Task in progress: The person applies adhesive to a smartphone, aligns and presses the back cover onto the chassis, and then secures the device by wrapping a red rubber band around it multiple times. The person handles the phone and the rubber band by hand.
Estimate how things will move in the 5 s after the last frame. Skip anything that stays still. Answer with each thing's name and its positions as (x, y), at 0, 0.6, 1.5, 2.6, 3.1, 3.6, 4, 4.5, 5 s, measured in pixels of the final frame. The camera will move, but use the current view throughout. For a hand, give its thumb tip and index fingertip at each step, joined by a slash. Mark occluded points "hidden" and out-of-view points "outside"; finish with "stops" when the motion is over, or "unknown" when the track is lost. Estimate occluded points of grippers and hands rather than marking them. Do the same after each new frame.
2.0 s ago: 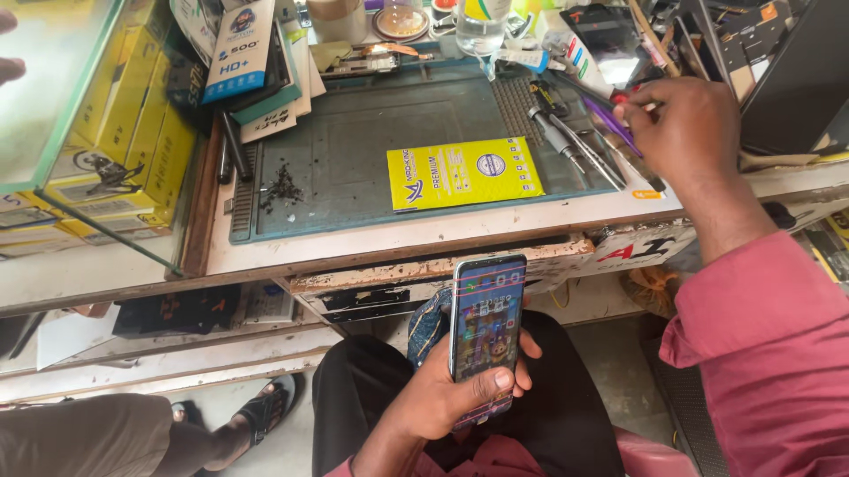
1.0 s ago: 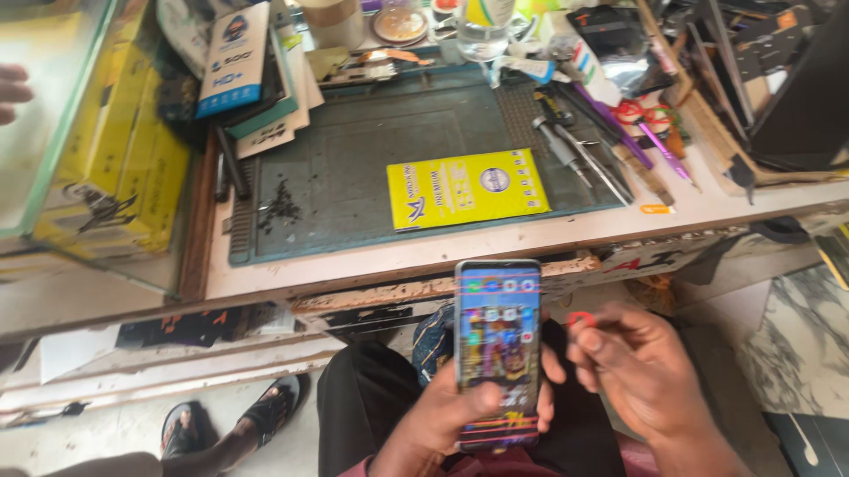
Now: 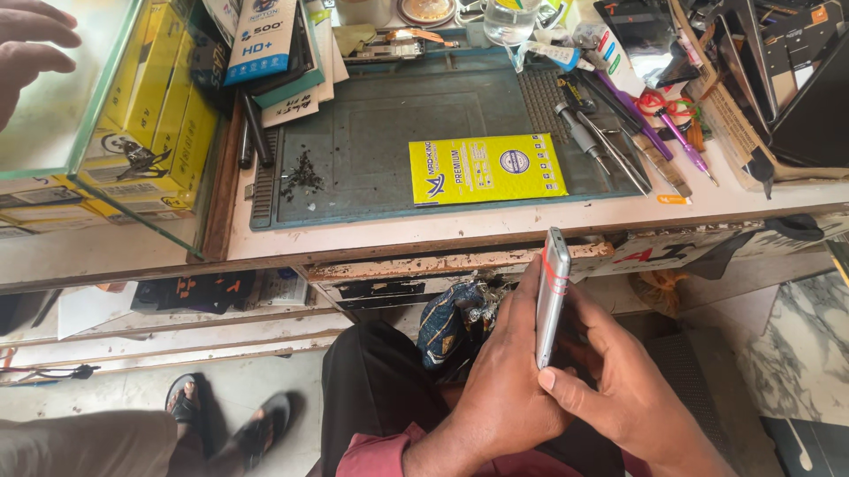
smartphone: (552, 299) (547, 298) (526, 358) (528, 326) (489, 304) (514, 359) (546, 385) (537, 380) (529, 405)
red rubber band: hidden hidden (584, 324) (537, 389) (553, 354) (591, 355) (536, 400) (532, 394) (532, 406)
left hand: (571, 381)/(531, 255) (564, 368)/(528, 251) (541, 426)/(577, 357) (525, 393)/(519, 313) (505, 379)/(525, 313) (511, 439)/(547, 376) (498, 420)/(528, 355) (539, 469)/(563, 385) (516, 464)/(550, 367)
right hand: (545, 379)/(553, 284) (532, 376)/(544, 282) (593, 338)/(592, 305) (564, 448)/(549, 409) (716, 409)/(707, 410) (827, 301)/(646, 276) outside/(578, 450) (575, 394)/(583, 372) (575, 420)/(582, 406)

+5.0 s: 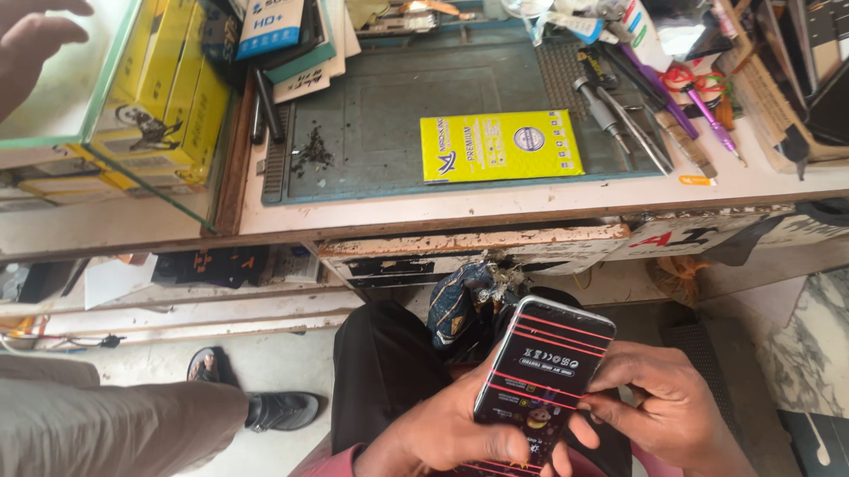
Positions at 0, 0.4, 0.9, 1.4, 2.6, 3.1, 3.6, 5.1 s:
smartphone: (539, 387) (517, 380) (499, 371) (536, 382) (524, 370) (513, 379) (529, 385) (512, 384)
red rubber band: (541, 388) (541, 380) (557, 364) (594, 376) (525, 374) (519, 371) (534, 375) (514, 379)
left hand: (523, 446)/(562, 350) (525, 439)/(556, 385) (519, 450)/(551, 361) (548, 464)/(573, 365) (524, 446)/(552, 376) (521, 442)/(558, 385) (491, 358)/(553, 342) (468, 358)/(547, 384)
right hand: (586, 404)/(593, 390) (601, 400)/(610, 387) (657, 363)/(694, 365) (848, 338)/(650, 302) (569, 382)/(572, 366) (566, 380)/(580, 372) (607, 343)/(585, 291) (570, 403)/(556, 399)

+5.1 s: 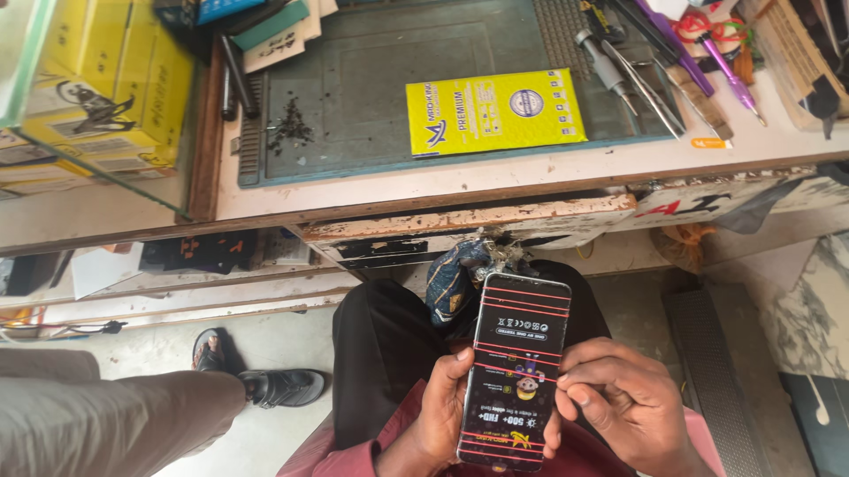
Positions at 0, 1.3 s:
right hand: (578, 393)/(562, 389) (591, 389)/(575, 374)

